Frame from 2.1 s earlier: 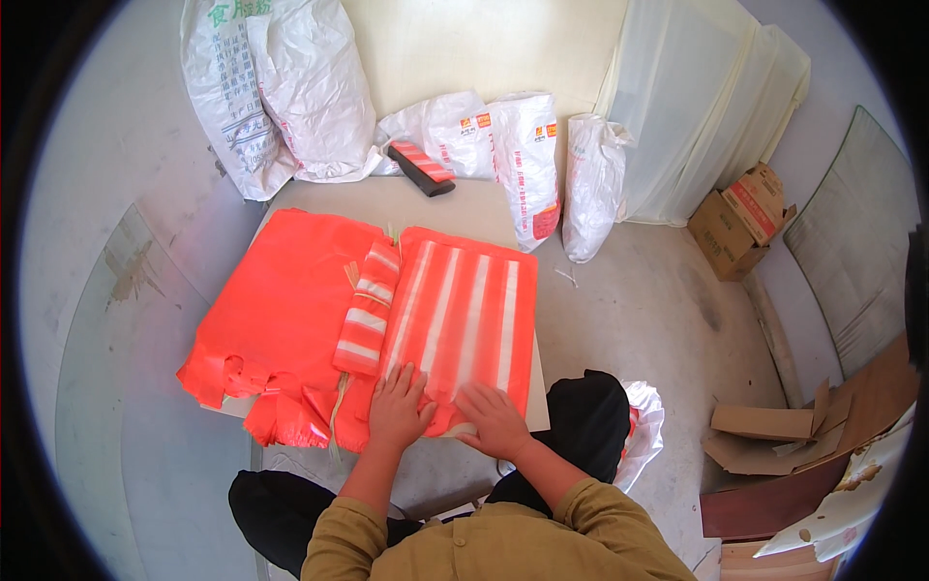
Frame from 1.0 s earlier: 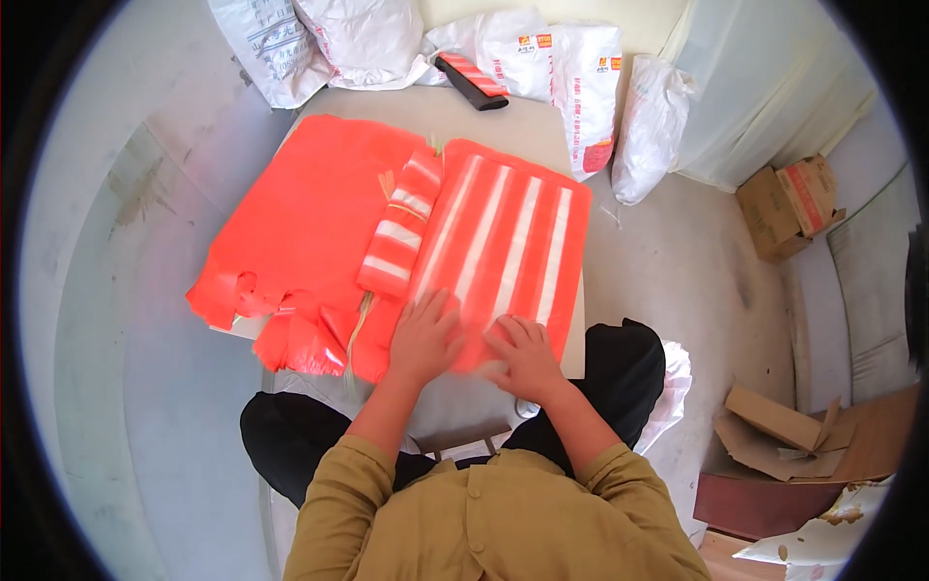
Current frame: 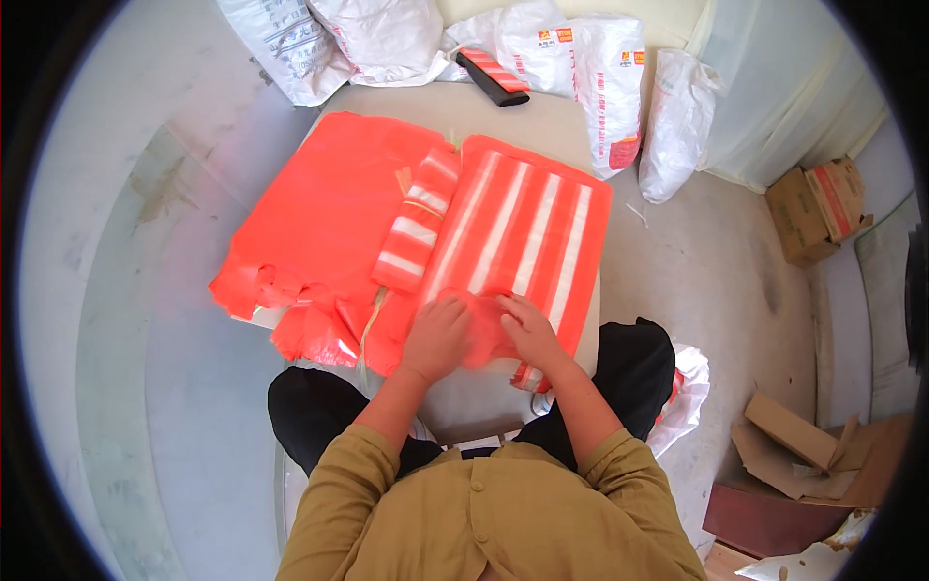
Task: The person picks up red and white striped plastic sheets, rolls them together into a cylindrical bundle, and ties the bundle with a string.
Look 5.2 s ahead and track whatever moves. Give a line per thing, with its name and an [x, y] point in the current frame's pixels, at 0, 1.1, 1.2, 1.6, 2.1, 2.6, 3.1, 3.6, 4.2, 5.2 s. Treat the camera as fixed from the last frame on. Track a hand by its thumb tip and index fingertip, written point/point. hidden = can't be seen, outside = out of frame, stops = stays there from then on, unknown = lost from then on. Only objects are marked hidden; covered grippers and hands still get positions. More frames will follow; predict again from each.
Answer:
left hand: [469, 337]/[469, 312] [438, 303]/[422, 279] [439, 292]/[422, 270] [438, 260]/[429, 249] [433, 282]/[413, 253] [421, 341]/[412, 311] [441, 314]/[440, 287] [488, 289]/[486, 278] [490, 345]/[512, 309] [488, 303]/[489, 287]
right hand: [503, 318]/[498, 299] [534, 328]/[518, 321] [532, 329]/[517, 320] [528, 327]/[513, 320] [531, 319]/[513, 315] [511, 360]/[508, 346] [507, 365]/[504, 352] [503, 366]/[496, 355] [507, 355]/[504, 346] [584, 308]/[589, 290]

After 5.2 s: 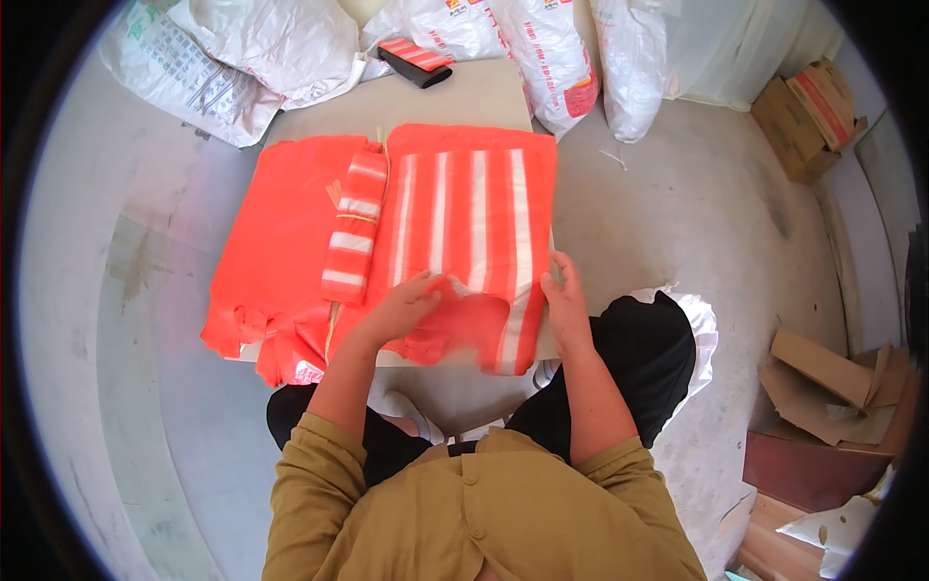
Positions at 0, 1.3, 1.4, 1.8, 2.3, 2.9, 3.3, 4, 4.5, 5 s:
left hand: [438, 295]/[440, 277] [447, 345]/[474, 320] [448, 346]/[474, 321] [447, 348]/[471, 329] [452, 345]/[468, 328] [454, 340]/[460, 326] [457, 319]/[448, 316] [449, 335]/[451, 307] [434, 322]/[450, 298] [435, 330]/[451, 312]
right hand: [543, 277]/[549, 256] [488, 299]/[480, 298] [485, 297]/[478, 298] [463, 284]/[461, 296] [454, 288]/[446, 289] [481, 308]/[481, 308] [481, 320]/[484, 313] [481, 334]/[469, 312] [484, 321]/[470, 306] [486, 327]/[474, 317]

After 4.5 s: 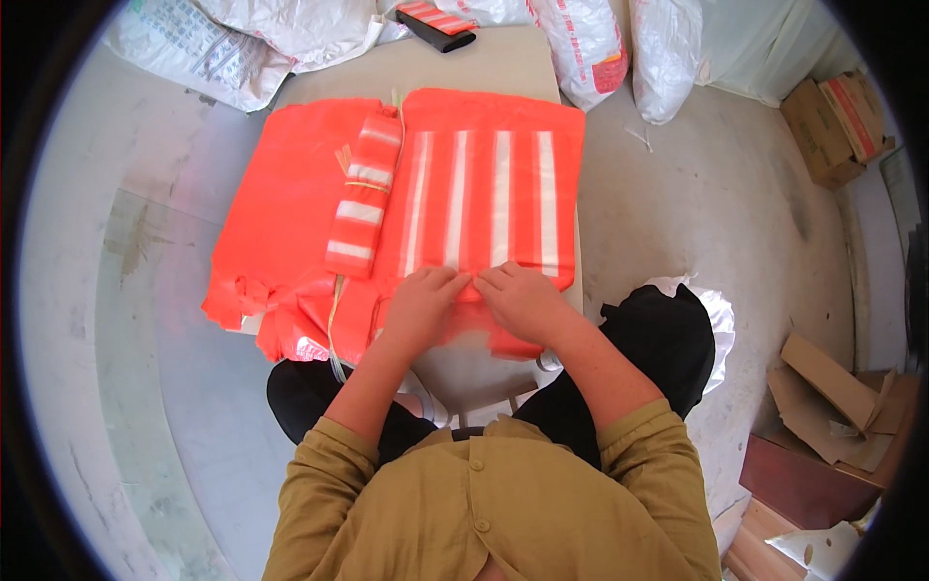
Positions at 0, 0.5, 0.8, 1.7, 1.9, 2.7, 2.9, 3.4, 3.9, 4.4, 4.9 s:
red and white striped plastic sheets: [479, 211] [483, 218] [486, 247] stops
left hand: [446, 300]/[465, 276] [447, 308]/[465, 290] [437, 338]/[449, 317] [413, 313]/[410, 319] [412, 311]/[411, 319] [407, 299]/[411, 311] [408, 299]/[411, 311] [408, 297]/[408, 311] [409, 299]/[412, 311] [404, 308]/[403, 300] [410, 326]/[412, 298]
right hand: [499, 302]/[485, 284] [501, 308]/[489, 297] [514, 329]/[510, 325] [519, 280]/[523, 271] [550, 282]/[550, 255] [573, 292]/[575, 280] [573, 295]/[577, 284] [575, 289]/[577, 282] [578, 287]/[578, 282] [578, 310]/[571, 291] [584, 301]/[567, 281]

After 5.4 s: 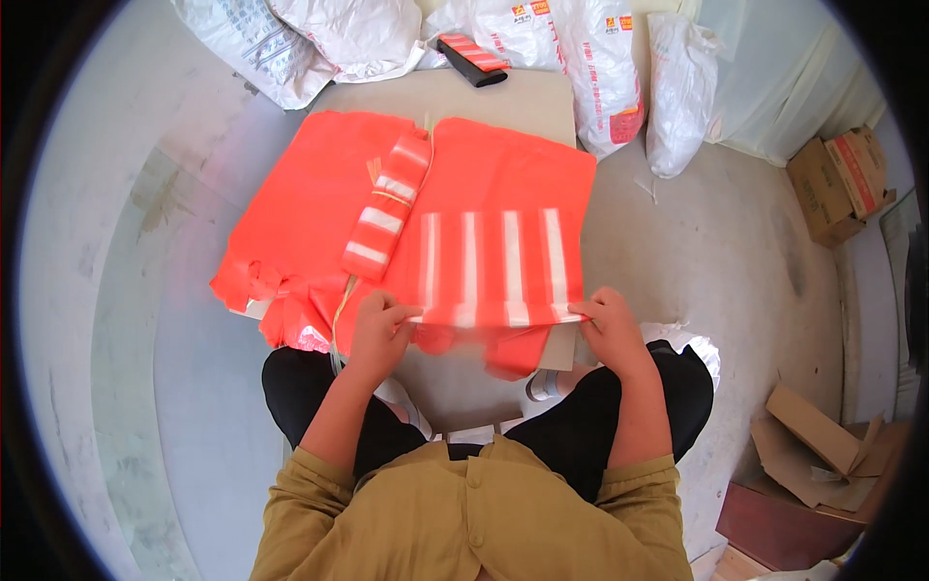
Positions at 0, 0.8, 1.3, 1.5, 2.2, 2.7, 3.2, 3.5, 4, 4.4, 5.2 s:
red and white striped plastic sheets: [492, 270] [493, 281] [492, 284] [492, 284] [492, 283] [492, 282] [493, 281] [492, 278] [494, 290] [489, 307] [487, 304]
left hand: [407, 323]/[415, 309] [413, 299]/[402, 279] [412, 298]/[406, 282] [412, 298]/[406, 283] [391, 316]/[393, 308] [408, 313]/[411, 323] [405, 329]/[401, 306] [412, 334]/[433, 296] [405, 324]/[420, 306] [412, 291]/[410, 280] [410, 286]/[404, 271]
right hand: [586, 320]/[573, 307] [572, 282]/[577, 274] [579, 289]/[587, 269] [580, 311]/[592, 284] [591, 303]/[591, 296] [579, 308]/[584, 294] [574, 316]/[567, 292] [559, 319]/[538, 289] [558, 324]/[545, 306] [570, 297]/[577, 277] [575, 283]/[575, 273]

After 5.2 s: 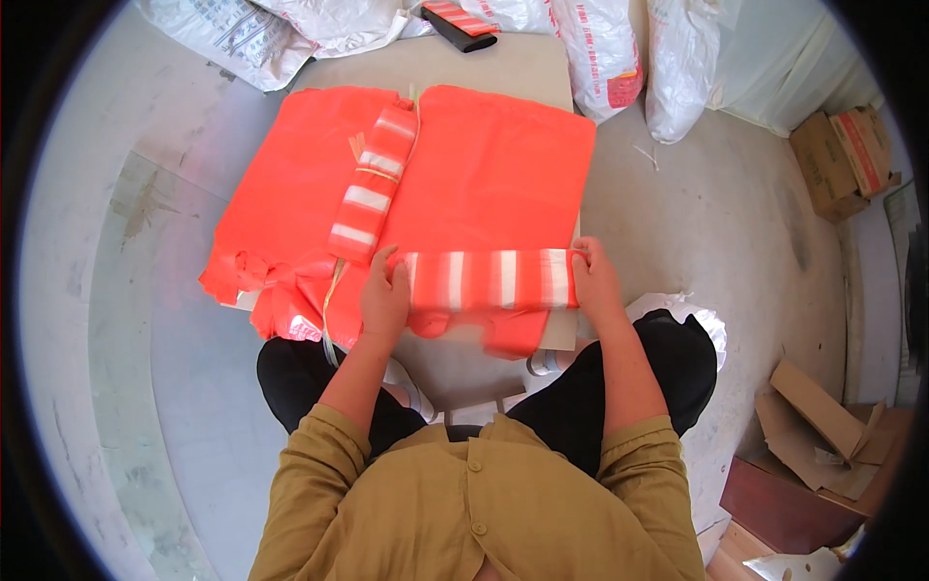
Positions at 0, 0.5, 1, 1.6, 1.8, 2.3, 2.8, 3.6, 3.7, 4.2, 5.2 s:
red and white striped plastic sheets: [483, 280] [482, 279] [486, 277] [487, 277] [485, 277] [483, 277] [484, 277] [484, 280] [484, 282] [491, 277] [463, 284]
left hand: [401, 265]/[395, 250] [379, 271]/[386, 262] [384, 289]/[388, 283] [392, 293]/[391, 283] [391, 291]/[389, 282] [388, 284]/[389, 287] [398, 283]/[392, 284] [408, 290]/[392, 272] [439, 303]/[433, 266] [464, 305]/[479, 260] [461, 332]/[463, 310]
right hand: [576, 256]/[576, 245] [583, 250]/[583, 237] [592, 273]/[592, 258] [589, 274]/[590, 256] [588, 273]/[590, 255] [591, 278]/[590, 261] [577, 289]/[580, 262] [569, 283]/[578, 251] [543, 301]/[537, 263] [534, 287]/[524, 274] [492, 279]/[503, 234]

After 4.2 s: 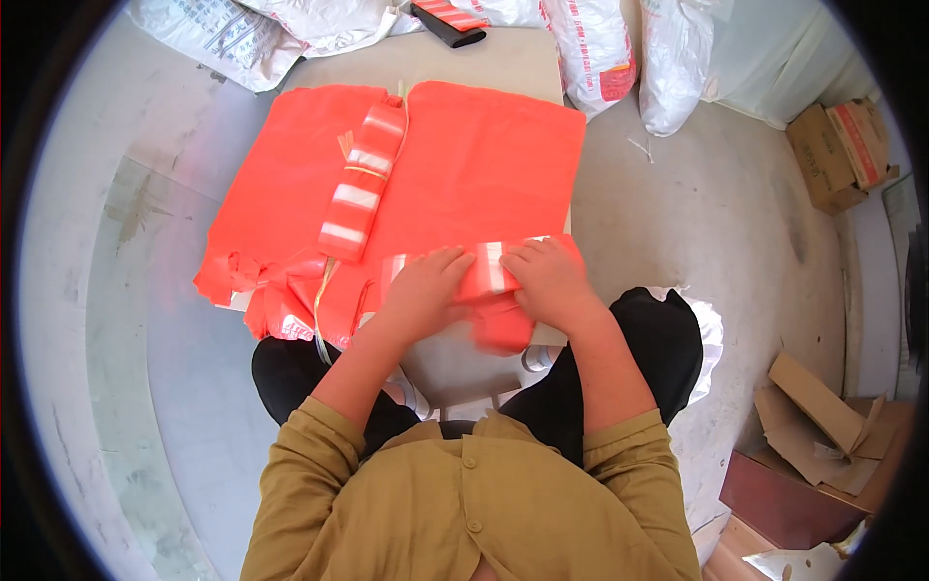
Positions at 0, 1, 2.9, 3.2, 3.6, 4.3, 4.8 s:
red and white striped plastic sheets: [480, 273] [453, 281] [471, 283] [475, 285] stops
left hand: [454, 302]/[468, 256] [451, 328]/[454, 306] [456, 354]/[462, 322] [453, 351]/[472, 326] [477, 359]/[480, 335] [479, 366]/[485, 342] [484, 370]/[490, 340]
right hand: [524, 282]/[514, 269] [482, 275]/[492, 229] [479, 338]/[496, 297] [484, 342]/[504, 300] [486, 324]/[491, 281] [474, 222]/[475, 196] [488, 300]/[522, 254]

